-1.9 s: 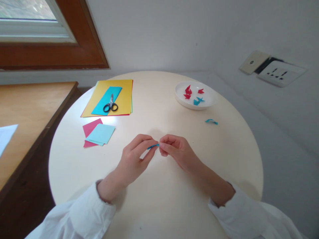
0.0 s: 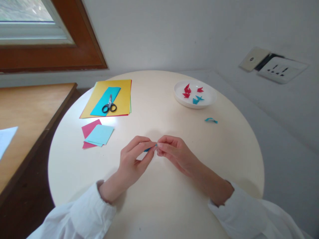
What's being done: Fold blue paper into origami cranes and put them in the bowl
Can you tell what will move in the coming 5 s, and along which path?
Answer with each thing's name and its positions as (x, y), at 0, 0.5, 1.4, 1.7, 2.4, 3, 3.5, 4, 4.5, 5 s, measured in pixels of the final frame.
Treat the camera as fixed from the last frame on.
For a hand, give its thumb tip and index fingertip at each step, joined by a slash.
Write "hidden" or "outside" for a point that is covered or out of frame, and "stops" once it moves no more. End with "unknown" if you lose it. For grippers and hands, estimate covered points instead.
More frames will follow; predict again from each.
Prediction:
blue origami crane: (150, 148) (145, 145) (146, 144) (146, 143) (151, 142) stops
left hand: (153, 147)/(158, 146) (153, 143)/(155, 146) (156, 142)/(155, 145) (156, 142)/(154, 143) (159, 144)/(150, 133) (159, 146)/(154, 140) (157, 146)/(153, 141) (156, 146)/(152, 140) (154, 148)/(153, 141) (155, 148)/(154, 143)
right hand: (156, 144)/(159, 149) (156, 145)/(156, 150) (156, 145)/(157, 145) (155, 144)/(155, 144) (161, 140)/(161, 142) (159, 141)/(158, 143) (158, 143)/(155, 143) (158, 143)/(152, 143) (158, 143)/(156, 144) (158, 143)/(158, 144)

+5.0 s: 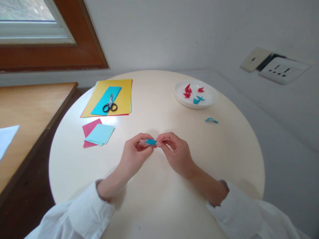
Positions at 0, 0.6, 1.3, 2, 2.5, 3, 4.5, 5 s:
blue origami crane: (151, 142) (152, 140) (152, 138) (153, 139) (154, 138) stops
left hand: (155, 148)/(154, 142) (157, 143)/(151, 136) (156, 140)/(148, 136) (156, 141)/(153, 140) (156, 142)/(149, 139) (159, 143)/(152, 140) (154, 141)/(152, 141) (154, 140)/(152, 140)
right hand: (158, 142)/(158, 143) (160, 141)/(158, 144) (157, 140)/(158, 142) (157, 141)/(160, 142) (156, 140)/(161, 141) (156, 142)/(161, 141) (154, 141)/(159, 138) (153, 142)/(154, 134)

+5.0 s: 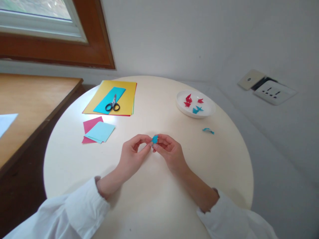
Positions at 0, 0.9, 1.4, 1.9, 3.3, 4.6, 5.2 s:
left hand: (154, 143)/(152, 143) (154, 145)/(155, 143) (151, 144)/(155, 145) (151, 145)/(152, 145) (153, 144)/(150, 149) (151, 144)/(151, 145) (152, 145)/(156, 142)
right hand: (152, 145)/(154, 137) (155, 145)/(156, 139) (156, 145)/(155, 142) (156, 145)/(156, 145) (157, 144)/(158, 139) (155, 147)/(155, 148) (160, 145)/(155, 145)

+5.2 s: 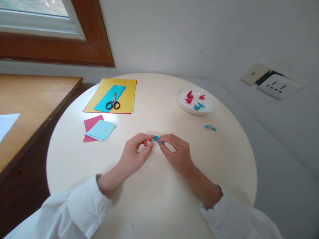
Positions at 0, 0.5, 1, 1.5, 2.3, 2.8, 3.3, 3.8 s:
left hand: (153, 143)/(157, 139) (154, 141)/(155, 144) (152, 141)/(154, 145) (152, 142)/(153, 148) (152, 139)/(150, 146) (152, 139)/(151, 148) (153, 140)/(149, 154) (153, 139)/(150, 153)
right hand: (161, 142)/(156, 143) (161, 145)/(154, 145) (158, 146)/(154, 147) (158, 148)/(156, 150) (158, 143)/(162, 143) (155, 144)/(157, 149) (156, 141)/(158, 151) (159, 141)/(158, 151)

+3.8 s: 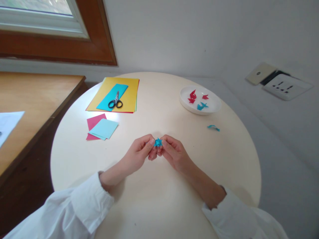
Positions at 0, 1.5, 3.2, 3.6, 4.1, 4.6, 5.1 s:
blue origami crane: (158, 143) (158, 140) (211, 104) stops
black-handled scissors: (116, 101) (116, 101) (116, 101) (116, 101) (116, 102) (126, 100) (128, 99)
left hand: (156, 138)/(153, 152) (155, 136)/(151, 151) (148, 126)/(147, 138) (116, 115)/(117, 127) (103, 107)/(104, 100) (115, 110)/(113, 112) (106, 103)/(110, 109)
right hand: (162, 141)/(161, 150) (162, 135)/(163, 147) (218, 94)/(216, 93) (137, 95)/(134, 95) (118, 106)/(116, 107) (128, 104)/(125, 105) (130, 103)/(127, 101)

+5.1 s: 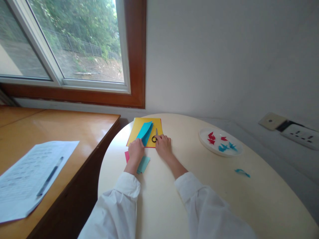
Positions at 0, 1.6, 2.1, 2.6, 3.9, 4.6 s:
folded blue paper sheet: (144, 132) (135, 132) (135, 132) (136, 132) (143, 135) (143, 135)
long blue paper strip: (148, 136) (147, 135) (148, 136) (158, 133) (199, 192) (197, 187)
left hand: (140, 139)/(141, 143) (127, 135)/(125, 134) unknown
right hand: (158, 140)/(154, 137) (143, 149)/(145, 141) (146, 146)/(145, 142) (163, 132)/(164, 131) (218, 219)/(210, 206) (210, 218)/(200, 198)

